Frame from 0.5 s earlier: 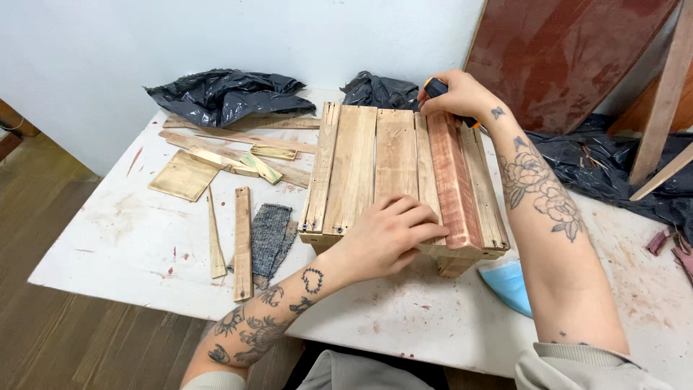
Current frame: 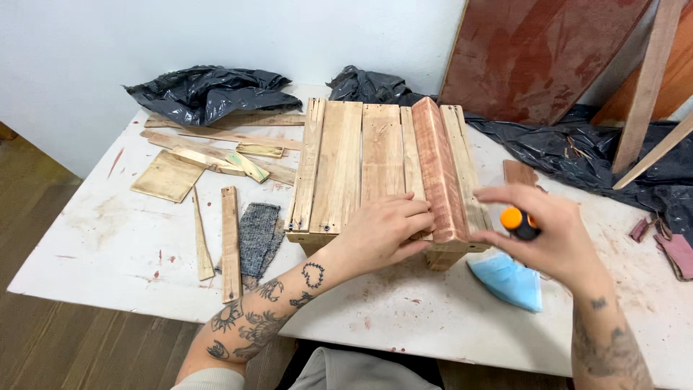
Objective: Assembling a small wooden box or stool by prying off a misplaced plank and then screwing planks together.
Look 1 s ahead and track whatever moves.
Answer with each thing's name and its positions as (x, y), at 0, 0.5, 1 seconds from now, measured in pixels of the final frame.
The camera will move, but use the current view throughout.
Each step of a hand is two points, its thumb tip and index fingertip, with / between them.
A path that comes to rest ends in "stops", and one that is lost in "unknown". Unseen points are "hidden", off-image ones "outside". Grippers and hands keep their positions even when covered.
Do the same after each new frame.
black and orange screwdriver: (518, 222) (485, 266) (481, 271)
left hand: (431, 247)/(427, 227) (438, 245)/(423, 229) (451, 133)/(437, 124)
right hand: (473, 231)/(473, 196) (456, 243)/(463, 232) (453, 244)/(466, 240)

